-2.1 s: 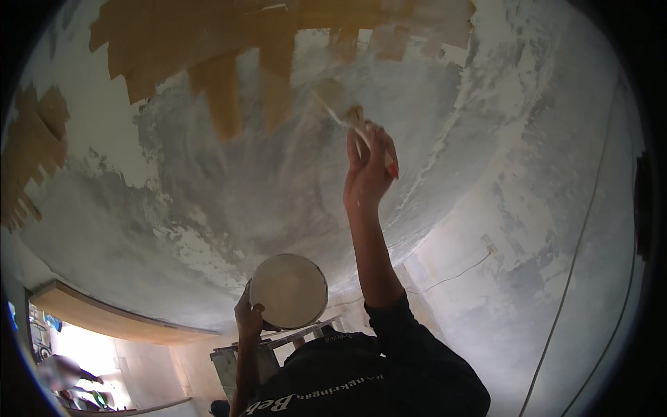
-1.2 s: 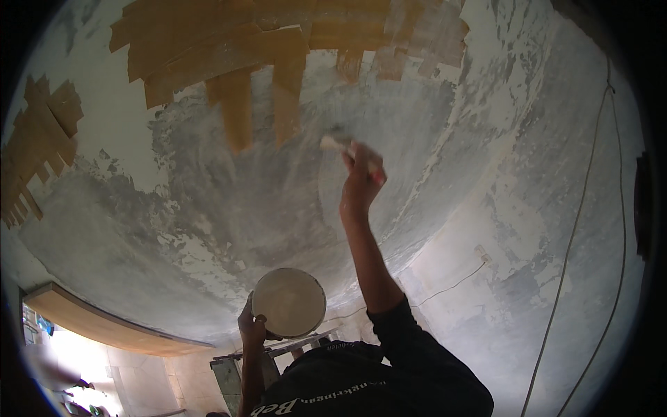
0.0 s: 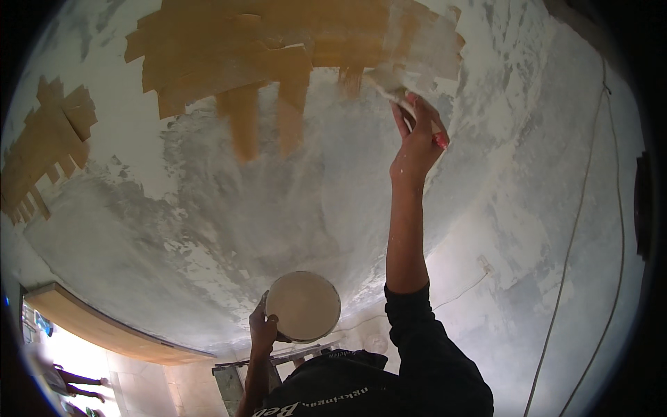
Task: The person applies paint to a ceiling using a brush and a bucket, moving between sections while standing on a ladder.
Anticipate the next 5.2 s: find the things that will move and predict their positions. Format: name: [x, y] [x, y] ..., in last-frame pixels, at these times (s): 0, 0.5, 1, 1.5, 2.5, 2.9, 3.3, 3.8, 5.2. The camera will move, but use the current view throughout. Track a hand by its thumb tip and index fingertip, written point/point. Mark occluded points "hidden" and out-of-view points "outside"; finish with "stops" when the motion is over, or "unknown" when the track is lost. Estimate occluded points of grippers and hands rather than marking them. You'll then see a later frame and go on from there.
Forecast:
white paint bucket: [303, 308] [297, 310] [292, 309] [296, 309] [287, 318] [285, 321] [289, 320] [299, 320] [304, 337]
paintbrush with red-tipped handle: [404, 103] [354, 167] [346, 137] [333, 166] [320, 209] [309, 149] [331, 251] [337, 155] [288, 340]
left hand: [273, 320]/[268, 294] [269, 322]/[263, 296] [264, 321]/[258, 296] [270, 319]/[265, 292] [260, 329]/[253, 308] [260, 334]/[254, 311] [264, 332]/[259, 310] [270, 331]/[266, 306] [279, 339]/[278, 317]
right hand: [415, 99]/[407, 95] [362, 162]/[358, 162] [345, 128]/[342, 129] [340, 157]/[338, 160] [323, 205]/[319, 207] [314, 154]/[308, 155] [332, 243]/[329, 243] [344, 162]/[338, 159] [289, 341]/[291, 341]

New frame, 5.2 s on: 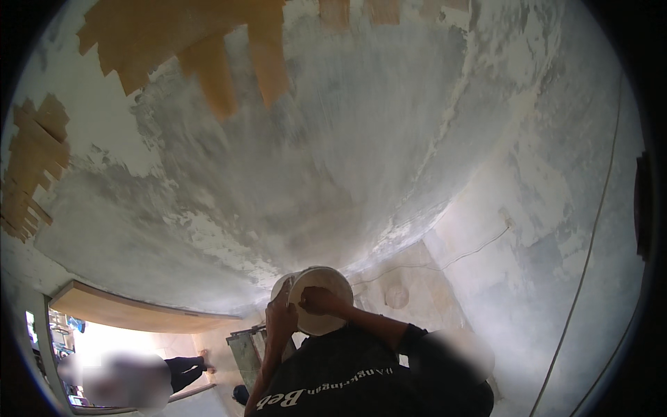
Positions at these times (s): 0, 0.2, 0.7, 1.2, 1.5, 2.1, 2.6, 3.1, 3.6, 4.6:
white paint bucket: [316, 300] [317, 303] [312, 302] [311, 303] [311, 304] [312, 288] [323, 284] [318, 280] [312, 283] [298, 285]
paintbrush with red-tipped handle: [302, 302] [306, 286] [301, 290] [295, 294] [296, 294] [297, 276] [308, 269] [313, 272] [322, 262] [328, 255]
left hand: [291, 304]/[288, 280] [292, 306]/[289, 281] [289, 306]/[288, 280] [285, 304]/[285, 280] [288, 305]/[287, 281] [281, 289]/[279, 265] [300, 278]/[294, 262] [290, 284]/[289, 261] [281, 291]/[276, 265] [265, 302]/[256, 273]
right hand: [304, 303]/[306, 303] [303, 294]/[306, 294] [300, 297]/[303, 293] [296, 299]/[296, 296] [294, 296]/[291, 291] [292, 278]/[293, 273] [305, 269]/[301, 269] [314, 263]/[306, 260] [319, 261]/[315, 260] [339, 242]/[332, 252]

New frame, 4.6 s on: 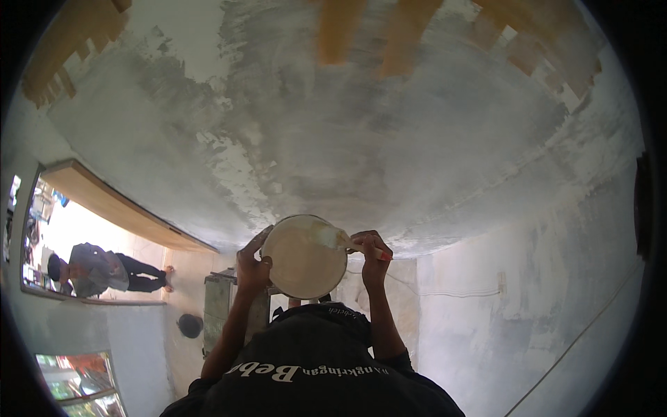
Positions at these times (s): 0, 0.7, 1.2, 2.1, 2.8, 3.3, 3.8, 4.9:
white paint bucket: [305, 257] [219, 301] [220, 324] [214, 328] [208, 325] [207, 326] [208, 326] [209, 332]
paintbrush with red-tipped handle: [349, 243] [234, 260] [210, 288] [201, 295] [186, 294] [187, 296] [187, 298] [191, 306]
left hand: [264, 260]/[269, 228] [207, 334]/[185, 307] [216, 353]/[192, 338] [201, 352]/[197, 347] [201, 353]/[197, 346] [197, 353]/[197, 348] [196, 354]/[198, 350] [199, 357]/[200, 357]
right hand: [365, 237]/[354, 242] [226, 261]/[227, 259] [204, 292]/[200, 283] [192, 298]/[184, 293] [181, 297]/[174, 293] [181, 300]/[173, 295] [181, 302]/[175, 297] [190, 307]/[175, 300]

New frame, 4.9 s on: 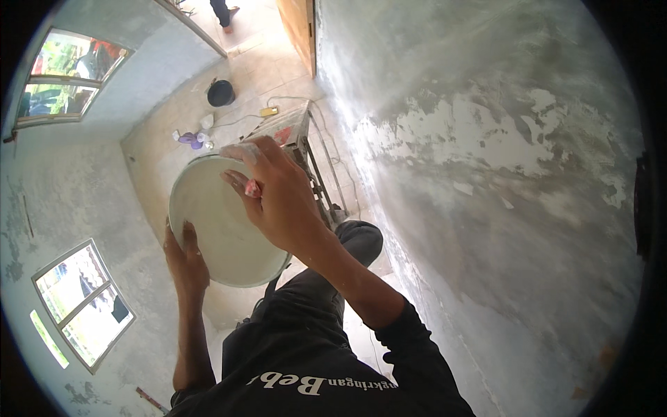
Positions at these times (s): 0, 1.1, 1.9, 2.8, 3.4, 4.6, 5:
white paint bucket: [229, 221] [247, 218] [258, 208] [296, 178] [509, 314] hidden hidden
paintbrush with red-tipped handle: [245, 186] [270, 191] [275, 177] [423, 300] [521, 377] hidden hidden
left hand: [186, 220]/[187, 209] [208, 221]/[205, 206] [219, 216]/[212, 204] [249, 172]/[241, 146] [545, 254]/[556, 243] unknown
right hand: [242, 181]/[234, 151] [258, 189]/[254, 162] [274, 181]/[274, 152] [305, 177]/[323, 153] [524, 376]/[523, 367] unknown

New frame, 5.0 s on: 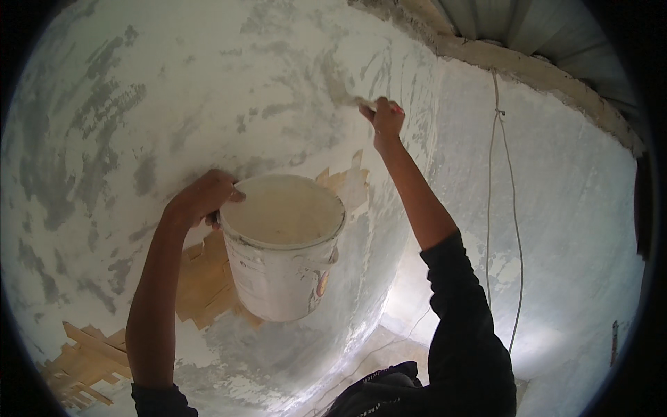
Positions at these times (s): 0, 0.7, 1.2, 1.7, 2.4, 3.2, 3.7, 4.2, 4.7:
paintbrush with red-tipped handle: [365, 103] [376, 23] [377, 106] [365, 59] [365, 38] [354, 82] [359, 108] [351, 60] [357, 98]
left hand: [239, 198]/[236, 201] [241, 195]/[239, 199] [243, 196]/[240, 194] [244, 199]/[241, 190] [245, 203]/[242, 186] [240, 199]/[236, 183] [245, 201]/[244, 188] [246, 199]/[244, 187] [249, 200]/[251, 195]
right hand: [378, 97]/[379, 106] [392, 19]/[393, 20] [386, 92]/[388, 93] [380, 54]/[380, 60] [381, 31]/[377, 35] [368, 65]/[367, 66] [370, 104]/[368, 105] [365, 47]/[361, 52] [371, 95]/[370, 98]

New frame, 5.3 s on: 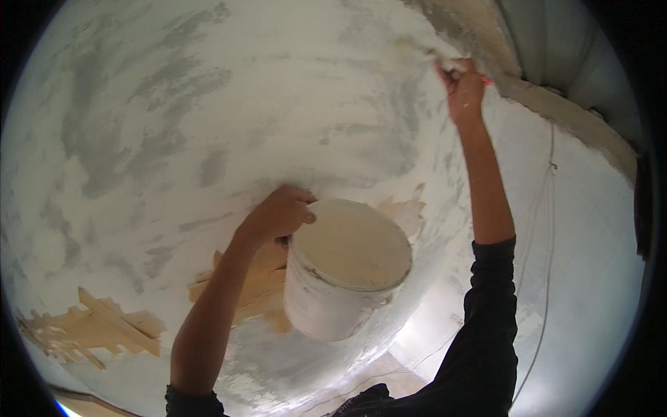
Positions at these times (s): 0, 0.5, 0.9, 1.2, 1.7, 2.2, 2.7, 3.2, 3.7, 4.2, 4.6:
white paint bucket: [344, 266] [342, 270] [341, 268] [342, 265] [339, 267] [336, 267] stops
paintbrush with red-tipped handle: [442, 60] [422, 173] [432, 105] [436, 75] [420, 190] [406, 116] [412, 145] [439, 75] [440, 130] [448, 84] [459, 176]
left hand: [311, 217]/[311, 204] [308, 222]/[307, 211] [309, 219]/[308, 207] [309, 220]/[308, 206] [306, 216]/[305, 205] [300, 219]/[300, 207] [297, 217]/[296, 205] [296, 220]/[296, 204] [301, 224]/[297, 208] [297, 225]/[295, 206] [302, 225]/[302, 208]
right hand: [456, 63]/[451, 66] [435, 162]/[434, 168] [444, 94]/[445, 101] [450, 74]/[448, 80] [427, 176]/[428, 181] [423, 113]/[418, 119] [422, 130]/[423, 138] [450, 71]/[448, 76] [447, 119]/[448, 122] [460, 80]/[457, 83] [480, 168]/[477, 176]

